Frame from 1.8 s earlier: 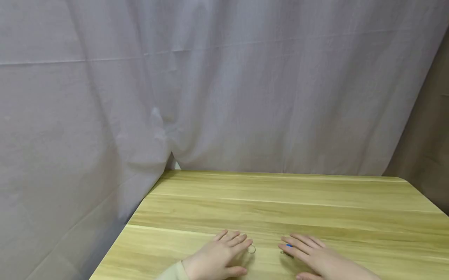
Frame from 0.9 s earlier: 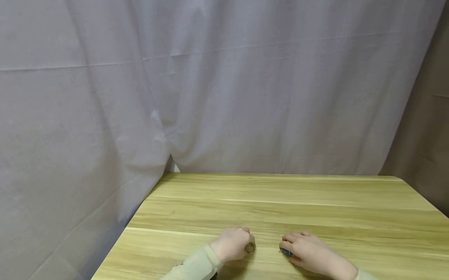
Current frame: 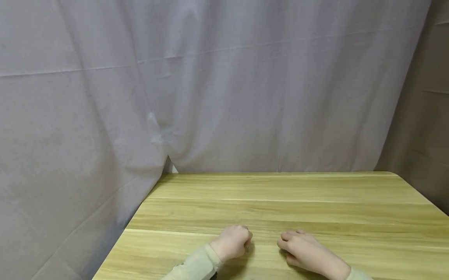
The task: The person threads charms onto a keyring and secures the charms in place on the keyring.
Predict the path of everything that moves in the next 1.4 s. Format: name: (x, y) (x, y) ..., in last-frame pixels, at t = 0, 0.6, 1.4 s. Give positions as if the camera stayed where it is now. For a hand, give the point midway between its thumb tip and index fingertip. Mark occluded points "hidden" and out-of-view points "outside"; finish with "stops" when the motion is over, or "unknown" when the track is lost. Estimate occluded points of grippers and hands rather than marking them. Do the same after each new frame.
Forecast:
metal keyring: (248, 245) (247, 245) (254, 204)
left hand: (251, 245) (251, 246) (270, 209)
right hand: (292, 253) (293, 248) (283, 194)

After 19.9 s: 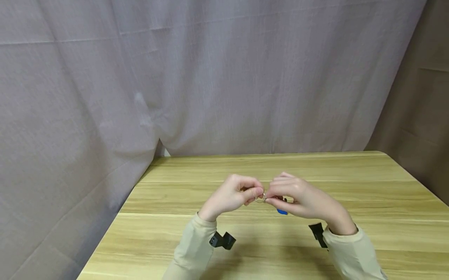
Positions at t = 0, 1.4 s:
metal keyring: (262, 196) (251, 196)
small blue charm: (283, 208) (271, 193)
left hand: (269, 194) (255, 197)

